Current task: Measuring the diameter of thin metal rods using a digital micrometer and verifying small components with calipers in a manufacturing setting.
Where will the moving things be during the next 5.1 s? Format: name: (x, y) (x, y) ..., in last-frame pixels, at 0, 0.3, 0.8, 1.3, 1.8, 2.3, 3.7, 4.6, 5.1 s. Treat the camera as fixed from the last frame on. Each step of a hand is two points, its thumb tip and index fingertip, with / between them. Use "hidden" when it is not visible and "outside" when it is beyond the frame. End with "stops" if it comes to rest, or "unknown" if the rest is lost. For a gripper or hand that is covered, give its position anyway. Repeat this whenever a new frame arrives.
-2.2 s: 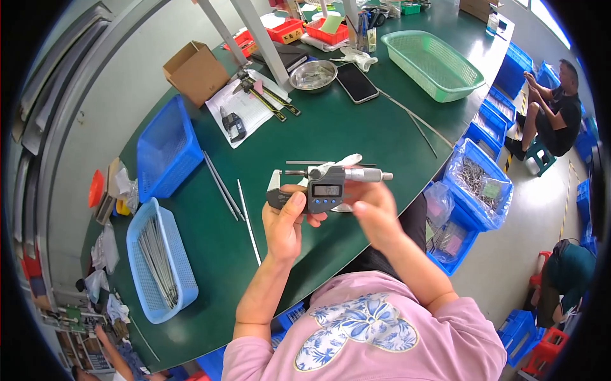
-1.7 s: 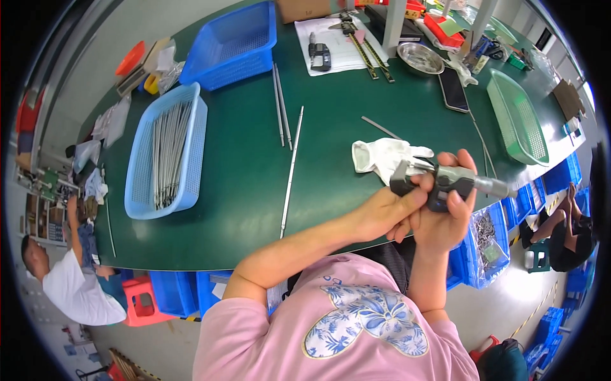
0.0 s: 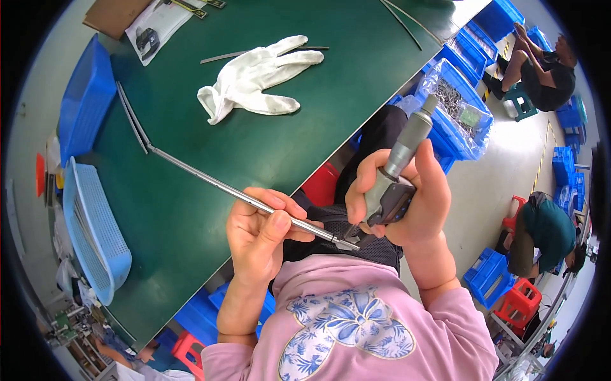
grey digital micrometer: (389, 195) (377, 195) (373, 198) (373, 199) (367, 198) (359, 199) (361, 201) (359, 204) (361, 207)
thin steel rod: (246, 198) (244, 200) (246, 201) (246, 201) (246, 203) (244, 205) (242, 211) stops
left hand: (282, 213)/(280, 201) (280, 215)/(276, 202) (278, 216)/(275, 204) (280, 217)/(277, 205) (275, 217)/(272, 204) (263, 216)/(261, 204) (259, 222)/(258, 207) (265, 227)/(256, 208) (268, 229)/(256, 209)
right hand: (438, 138)/(364, 184) (409, 129)/(348, 182) (409, 133)/(348, 185) (412, 134)/(345, 181) (406, 133)/(335, 184) (390, 136)/(326, 189) (390, 137)/(327, 184) (392, 138)/(324, 189) (391, 144)/(324, 189)

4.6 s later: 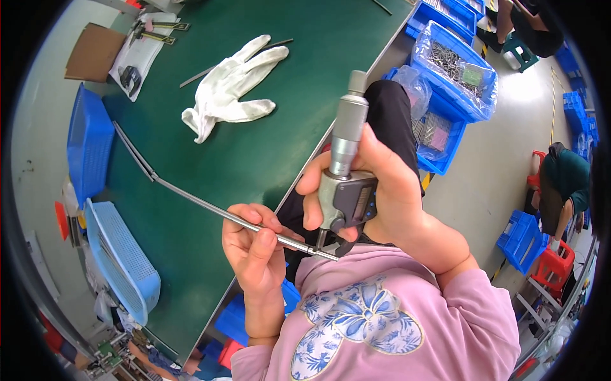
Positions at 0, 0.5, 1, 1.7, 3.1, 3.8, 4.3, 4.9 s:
grey digital micrometer: (346, 196) (349, 198) (347, 198) (347, 199) (348, 197) (348, 201) (350, 205) (374, 125)
thin steel rod: (240, 221) (241, 221) (244, 220) (243, 221) (245, 221) (243, 225) (248, 226) (253, 223)
left hand: (264, 232)/(254, 215) (267, 234)/(255, 215) (268, 232)/(258, 214) (270, 231)/(258, 216) (269, 233)/(259, 214) (267, 235)/(257, 217) (270, 237)/(260, 219) (238, 284)/(262, 263)
right hand: (368, 119)/(308, 187) (370, 125)/(308, 187) (367, 126)/(310, 192) (367, 124)/(307, 188) (365, 122)/(310, 193) (370, 125)/(308, 189) (369, 131)/(314, 200) (351, 130)/(351, 115)

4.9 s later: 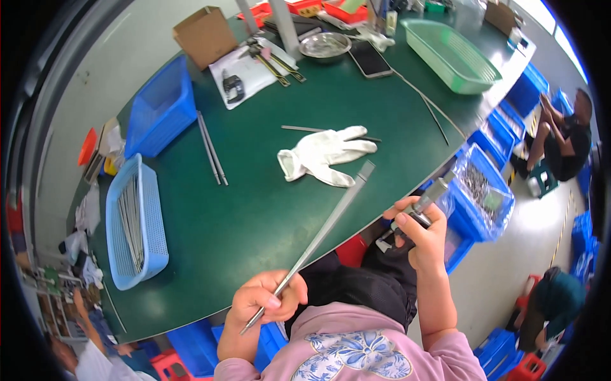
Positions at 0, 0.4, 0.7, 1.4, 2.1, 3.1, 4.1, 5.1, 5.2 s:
grey digital micrometer: (414, 217) (426, 224) (428, 233) (382, 254) (398, 253) (393, 237) (319, 223) (324, 240) (322, 240)
thin steel rod: (307, 253) (327, 283) (323, 287) (281, 251) (293, 250) (282, 246) (254, 231) (265, 229) (261, 229)
white work glove: (323, 154) (323, 154) (323, 154) (323, 154) (323, 154) (323, 154) (299, 243) (307, 261) (304, 258)
left hand: (272, 295)/(298, 286) (276, 314)/(320, 317) (274, 306)/(328, 298) (326, 256)/(324, 238) (325, 266)/(327, 261) (305, 263)/(310, 259) (281, 241)/(286, 235) (281, 249)/(295, 231) (279, 246)/(288, 234)
right hand: (399, 216)/(401, 206) (423, 217)/(425, 204) (426, 230)/(428, 219) (371, 250)/(371, 246) (427, 207)/(379, 239) (367, 249)/(372, 234) (316, 250)/(308, 231) (318, 266)/(306, 253) (316, 263)/(305, 250)

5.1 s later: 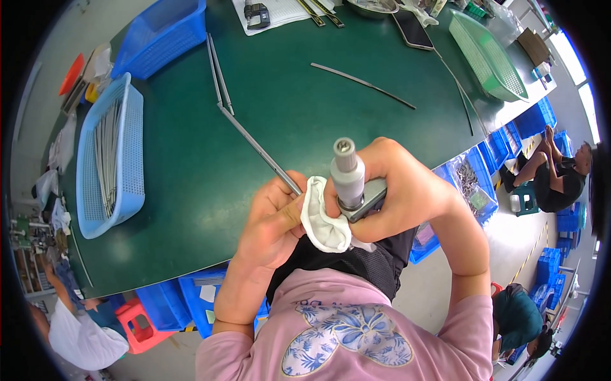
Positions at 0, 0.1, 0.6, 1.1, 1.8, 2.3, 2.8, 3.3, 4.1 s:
grey digital micrometer: (361, 198) (357, 197) (380, 183) (399, 169) (414, 88) (422, 202) (414, 208) (411, 212) (396, 218)
thin steel rod: (282, 174) (277, 173) (275, 182) (283, 173) (265, 182) (305, 191) (301, 195) stops
white work glove: (327, 219) (322, 215) (337, 201) (350, 172) (345, 90) (355, 89) stops
left hand: (301, 201)/(314, 182) (299, 196)/(307, 184) (276, 186)/(288, 184) (308, 170)/(316, 167) (300, 189)/(303, 185) (340, 207)/(339, 207) (344, 220)/(340, 213) (345, 223)/(341, 218) (322, 214)/(321, 214)
right hand: (347, 227)/(338, 210) (345, 223)/(337, 206) (355, 212)/(350, 189) (357, 190)/(364, 162) (389, 83)/(394, 73) (458, 156)/(406, 180) (454, 157)/(396, 188) (449, 160)/(387, 194) (417, 194)/(374, 193)

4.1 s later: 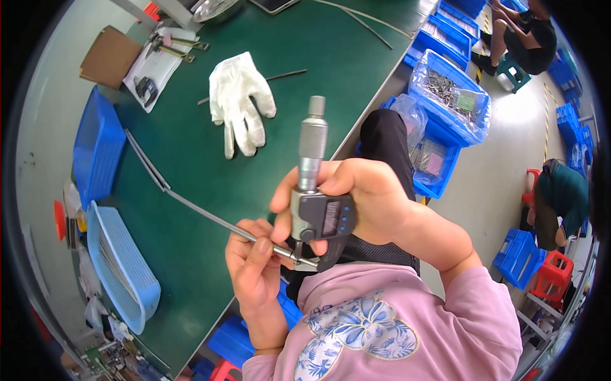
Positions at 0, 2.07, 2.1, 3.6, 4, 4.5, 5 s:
grey digital micrometer: (320, 212) (336, 211) (336, 211) (354, 178) (386, 152) (429, 164) (370, 155)
thin steel rod: (239, 231) (244, 235) (243, 235) (204, 212) (81, 168) (104, 144) (91, 149)
left hand: (261, 238)/(267, 235) (266, 246)/(270, 240) (266, 246)/(270, 240) (241, 226)/(244, 222) (88, 160)/(92, 164) (110, 150)/(110, 156) (157, 170)/(158, 182)
right hand: (330, 173)/(282, 200) (352, 141)/(301, 201) (351, 142)/(301, 202) (371, 119)/(330, 161) (407, 98)/(368, 125) (450, 139)/(422, 126) (389, 129)/(359, 115)

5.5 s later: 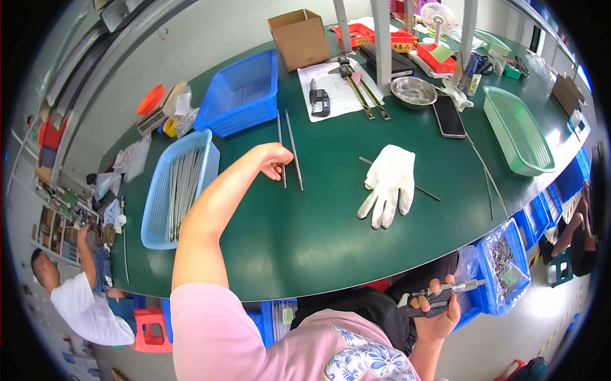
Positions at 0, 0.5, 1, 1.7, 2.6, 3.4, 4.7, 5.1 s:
grey digital micrometer: (438, 299) (428, 307) (425, 301) (413, 302) (415, 309) (412, 307) (411, 306) (407, 303)
thin steel rod: (281, 150) (309, 197) (357, 274) (357, 281) (356, 281) (361, 283) (366, 285) (368, 285)
left hand: (286, 164)/(283, 167) (306, 212)/(312, 212) (356, 291)/(360, 286) (353, 304)/(353, 295) (353, 311)/(348, 301) (350, 309)/(346, 297) (352, 310)/(346, 294) (349, 306)/(343, 289)
right hand: (457, 294)/(452, 275) (452, 300)/(428, 294) (458, 269)/(417, 284) (442, 268)/(403, 286) (451, 276)/(400, 299) (450, 273)/(396, 296) (446, 273)/(396, 293) (440, 269)/(388, 287)

